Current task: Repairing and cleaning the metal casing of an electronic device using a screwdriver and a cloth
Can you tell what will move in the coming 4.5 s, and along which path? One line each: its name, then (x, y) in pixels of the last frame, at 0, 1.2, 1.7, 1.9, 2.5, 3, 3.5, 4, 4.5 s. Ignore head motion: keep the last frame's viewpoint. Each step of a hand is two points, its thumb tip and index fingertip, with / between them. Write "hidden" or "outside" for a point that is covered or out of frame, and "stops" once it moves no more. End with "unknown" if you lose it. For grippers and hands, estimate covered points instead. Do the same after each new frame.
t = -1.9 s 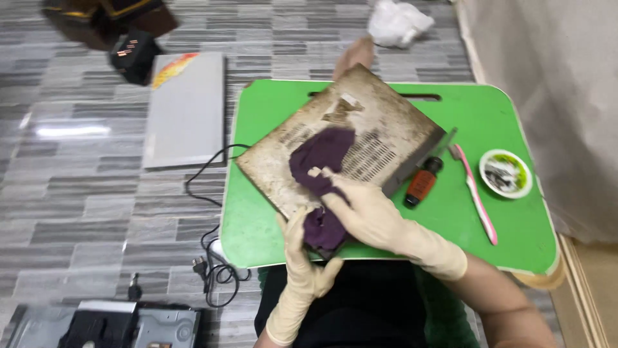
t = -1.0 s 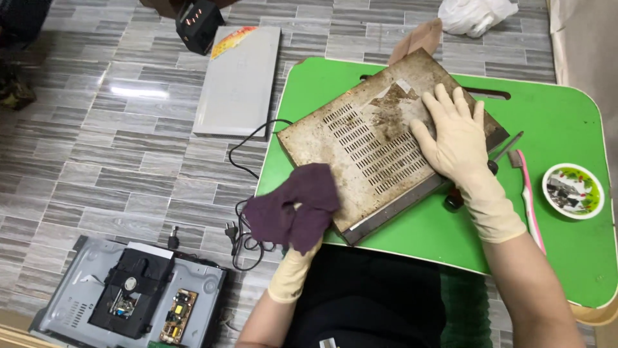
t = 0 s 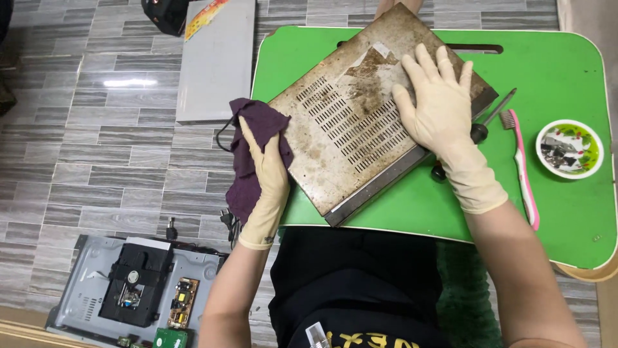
purple cloth: (257, 150) (304, 138) (402, 35) (403, 72) (372, 94) (414, 6) (442, 27) (435, 68) (418, 16)
left hand: (275, 133)/(244, 115) (358, 118)/(358, 79) (442, 62)/(430, 34) (395, 148)/(382, 82) (381, 201)/(366, 145) (387, 196)/(383, 143) (389, 186)/(383, 143) (377, 186)/(372, 142) (374, 191)/(370, 147)
right hand: (395, 87)/(408, 54) (400, 82)/(405, 52) (405, 93)/(434, 13) (437, 65)/(428, 46) (368, 131)/(358, 104) (394, 2)/outside (442, 20)/(443, 27) (416, 136)/(412, 101) (391, 23)/outside

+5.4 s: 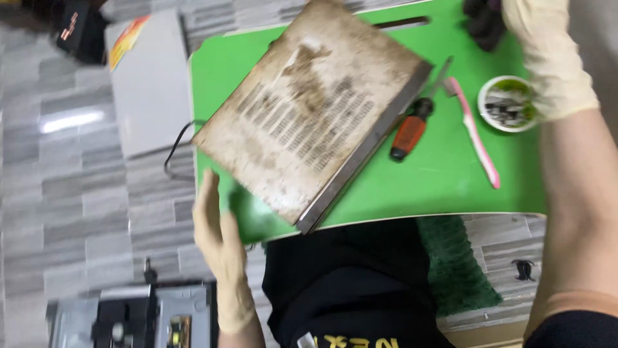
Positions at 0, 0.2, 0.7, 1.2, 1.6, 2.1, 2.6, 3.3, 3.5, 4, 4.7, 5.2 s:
dirty metal DVD player: (311, 114) (311, 114) (311, 114) (312, 137) (305, 136) (294, 136) (289, 117) (272, 119) (284, 110) (260, 114) (280, 101) (273, 115)
purple cloth: (485, 21) (463, 35) (476, 44) stops
left hand: (229, 209)/(210, 175) (220, 184)/(194, 160) (219, 158)/(199, 134) (212, 151)/(200, 129) (205, 151)/(191, 128) (217, 191)/(211, 162) (278, 207)/(261, 185) (343, 232)/(221, 190) (327, 216)/(239, 181) (330, 215)/(219, 195) (319, 225)/(270, 200) (282, 256)/(263, 192)
right hand: (504, 15)/outside (461, 57)/(472, 21) (329, 242)/(350, 180) (345, 211)/(329, 172) (353, 209)/(339, 186) (342, 199)/(300, 103) (319, 140)/(263, 97) (273, 138)/(245, 132) (270, 134)/(240, 127) (299, 249)/(252, 165) (311, 222)/(302, 203) (317, 226)/(298, 205)

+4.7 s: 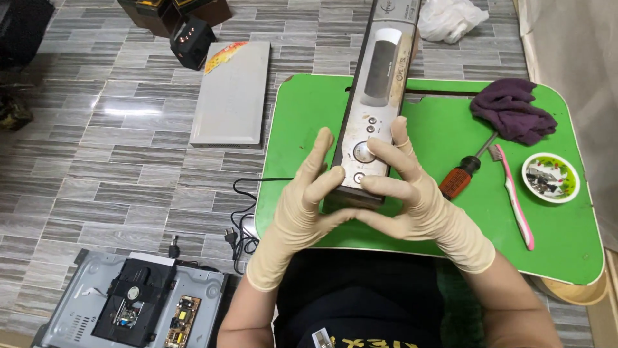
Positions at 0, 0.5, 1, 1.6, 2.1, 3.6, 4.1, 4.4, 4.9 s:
dirty metal DVD player: (377, 102) (374, 104) (375, 104) (359, 96) (373, 93) (362, 98) (358, 101) (352, 98) (366, 93)
small metal screw: hidden hidden hidden hidden hidden (535, 175) (415, 141) (399, 138) hidden
left hand: (360, 215)/(344, 171) (345, 211)/(344, 161) (386, 206)/(411, 146) (389, 193)/(407, 145) (393, 185)/(405, 150) (388, 191)/(410, 148) (395, 153)/(418, 137) (397, 136)/(406, 132) (395, 144)/(404, 143)
right hand: (354, 211)/(363, 182) (361, 212)/(360, 183) (377, 209)/(369, 189) (487, 214)/(502, 194) (499, 208)/(503, 194) (539, 185)/(541, 177) (419, 144)/(452, 106) (400, 143)/(425, 75) (413, 159)/(444, 105)

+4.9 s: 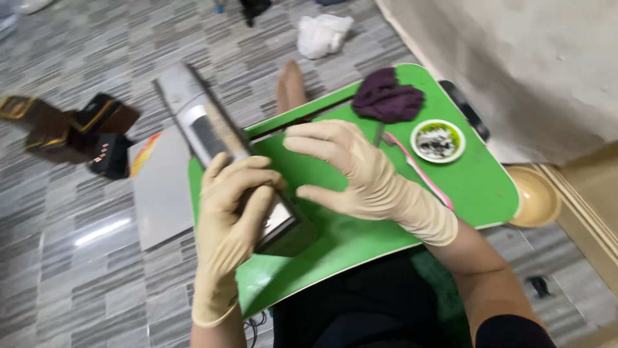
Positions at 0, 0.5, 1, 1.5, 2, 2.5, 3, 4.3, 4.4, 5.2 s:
dirty metal DVD player: (230, 157) (233, 152) (231, 158) (235, 158) (234, 159) (232, 158) (233, 161) (246, 150) stops
orange and black screwdriver: (377, 140) (377, 140) (364, 172) (400, 221) (365, 258) (357, 269) (371, 256) (403, 266) (403, 262) (396, 263)
small metal screw: hidden hidden hidden hidden (292, 181) (291, 187) (297, 189) (329, 206) (328, 202) (325, 201)
left hand: (273, 190)/(281, 185) (285, 196)/(289, 182) (290, 193)/(292, 183) (289, 192)/(293, 180) (289, 192)/(293, 181) (289, 193)/(292, 183) (294, 195)/(296, 187) (300, 251)/(316, 174) (305, 248)/(318, 173) (304, 245)/(316, 170)
right hand: (303, 191)/(290, 143) (409, 163)/(415, 151) (367, 171)/(364, 155) (419, 243)/(418, 208) (395, 256)/(398, 220) (392, 255)/(395, 223) (419, 248)/(405, 199) (411, 297)/(410, 252) (403, 291)/(407, 248) (394, 290)/(400, 248)

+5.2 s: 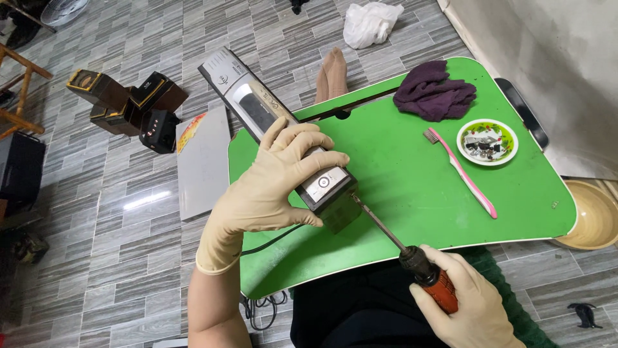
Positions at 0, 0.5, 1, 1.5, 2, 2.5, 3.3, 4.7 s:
orange and black screwdriver: (418, 263) (417, 265) (413, 264) (408, 263) (411, 262) (418, 268) (433, 267) (450, 270)
left hand: (326, 235)/(345, 162) (318, 241)/(344, 164) (339, 235)/(342, 165) (338, 206)/(342, 166) (345, 196)/(350, 166) (323, 241)/(371, 189) (322, 231)/(354, 189) (323, 232)/(371, 185)
right hand: (418, 293)/(428, 251) (416, 292)/(429, 250) (413, 292)/(423, 250) (408, 290)/(419, 250) (411, 291)/(423, 249) (427, 305)/(424, 255) (452, 322)/(444, 267) (468, 325)/(485, 277)

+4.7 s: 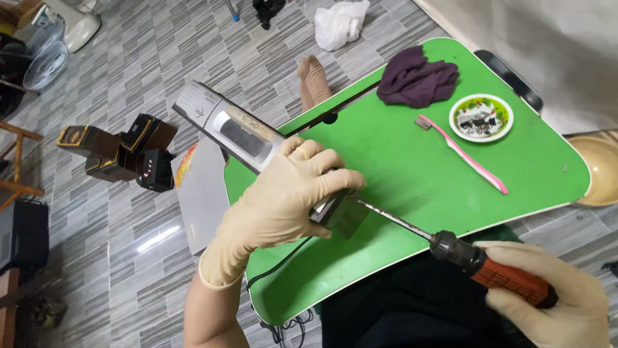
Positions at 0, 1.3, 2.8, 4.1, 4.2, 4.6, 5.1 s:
dirty metal DVD player: (266, 155) (255, 163) (254, 165) (249, 164) stops
left hand: (322, 239)/(360, 183) (317, 241)/(352, 186) (319, 239)/(350, 182) (321, 251)/(362, 162) (321, 252)/(363, 161) (322, 243)/(337, 170) (322, 241)/(336, 173)
right hand: (487, 306)/(495, 255) (498, 296)/(495, 255) (463, 303)/(488, 254) (469, 289)/(478, 249) (485, 278)/(467, 256) (472, 280)/(489, 237) (473, 286)/(488, 241)

